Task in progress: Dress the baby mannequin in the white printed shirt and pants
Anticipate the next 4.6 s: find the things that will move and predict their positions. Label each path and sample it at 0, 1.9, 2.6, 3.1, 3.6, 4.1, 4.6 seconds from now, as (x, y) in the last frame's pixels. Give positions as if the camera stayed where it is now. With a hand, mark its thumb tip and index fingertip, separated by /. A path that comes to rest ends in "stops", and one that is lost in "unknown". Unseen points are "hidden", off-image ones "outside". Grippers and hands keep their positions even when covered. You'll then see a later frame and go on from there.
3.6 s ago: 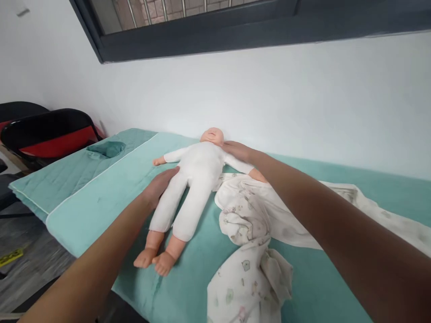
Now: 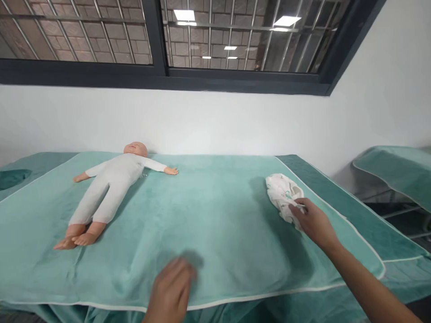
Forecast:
white printed baby shirt: (284, 196) (243, 203) (246, 200) (235, 206) (213, 221) (204, 224) (193, 237)
white pants with teal print: hidden hidden hidden hidden (325, 223) (308, 217) (308, 217)
right hand: (292, 206)/(292, 205) (297, 197)/(299, 191) (227, 216)/(222, 212) unknown

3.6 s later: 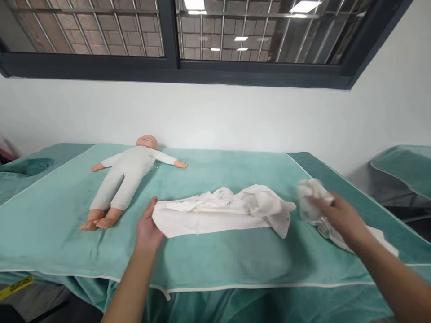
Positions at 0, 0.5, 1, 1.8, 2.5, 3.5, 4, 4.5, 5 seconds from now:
white printed baby shirt: (226, 213) (219, 214) (216, 220) (192, 252) (208, 214) (205, 207) (206, 191) stops
white pants with teal print: (337, 223) (314, 214) stops
left hand: (160, 201)/(161, 200) (210, 215)/(213, 206) (193, 193)/(192, 193) (177, 196)/(189, 188) (143, 189)/(139, 185) (190, 191)/(188, 179) (200, 175)/(196, 168) (201, 174)/(200, 175) unknown
right hand: (310, 197)/(313, 200) (234, 205)/(229, 195) (267, 207)/(261, 200) (216, 193)/(200, 178) (264, 184)/(255, 184) (212, 191)/(213, 178) (211, 177)/(215, 166) stops

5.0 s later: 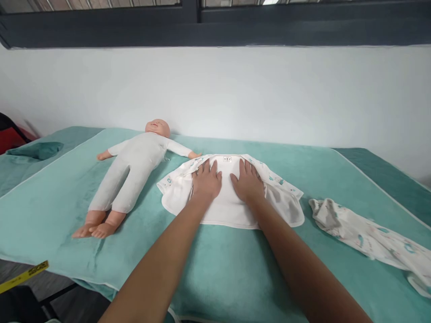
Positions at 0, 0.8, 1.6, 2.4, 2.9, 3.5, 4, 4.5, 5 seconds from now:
right hand: (233, 174)/(242, 161) (233, 173)/(232, 167) (224, 171)/(236, 158) (222, 178)/(229, 168) (222, 185)/(229, 174) (205, 184)/(203, 173) (202, 173)/(199, 173) (205, 174)/(201, 175) (200, 171)/(200, 171)

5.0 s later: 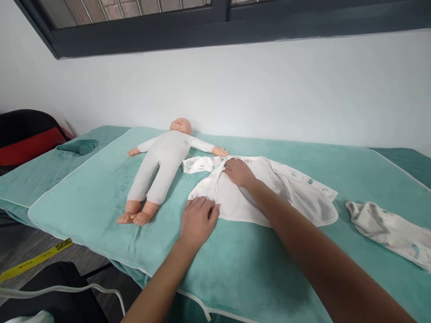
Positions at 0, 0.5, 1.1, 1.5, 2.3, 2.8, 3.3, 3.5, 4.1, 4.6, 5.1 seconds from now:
left hand: (216, 206)/(212, 214) (211, 203)/(208, 214) (206, 201)/(205, 213) (207, 202)/(204, 217) stops
right hand: (224, 168)/(223, 168) (222, 170)/(222, 169) (219, 189)/(219, 178) (218, 215)/(211, 196) (322, 190)/(330, 186) (338, 176)/(340, 172) (342, 170)/(346, 167) (341, 168)/(344, 166) (328, 175)/(331, 161) (328, 177)/(332, 166) (301, 178)/(296, 173)

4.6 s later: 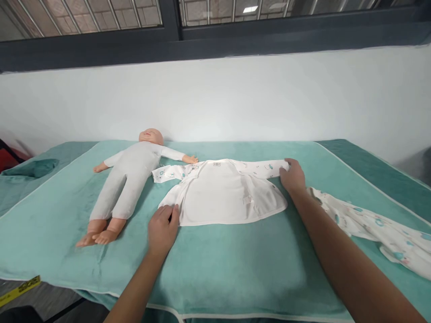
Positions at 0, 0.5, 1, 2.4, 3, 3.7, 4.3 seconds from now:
left hand: (177, 208)/(171, 224) (176, 208)/(171, 225) (162, 182)/(153, 172) (153, 182)/(157, 168) (151, 179)/(159, 172) (159, 175)/(166, 170) (174, 173)/(177, 173)
right hand: (282, 170)/(284, 160) (261, 174)/(258, 169) (272, 168)/(268, 164) (179, 183)/(178, 175) (179, 180)/(182, 169) (177, 182)/(179, 171) (179, 182)/(180, 174)

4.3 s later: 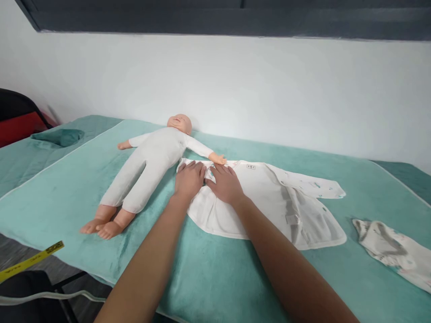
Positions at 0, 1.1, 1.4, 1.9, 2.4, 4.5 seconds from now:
baby mannequin: (158, 151) (158, 151) (158, 151) (158, 151) (158, 151) (176, 142)
white printed baby shirt: (257, 201) (256, 200) (256, 200) (256, 200) (256, 200) (231, 206)
left hand: (204, 169)/(205, 170) (206, 172)/(212, 168) (199, 171)/(206, 168) (194, 174)/(200, 164) (199, 176)/(208, 176) (155, 136)/(168, 144)
right hand: (207, 180)/(208, 170) (208, 183)/(204, 185) (204, 187)/(198, 183) (203, 187)/(198, 184) (217, 175)/(216, 176) (188, 113)/(192, 123)

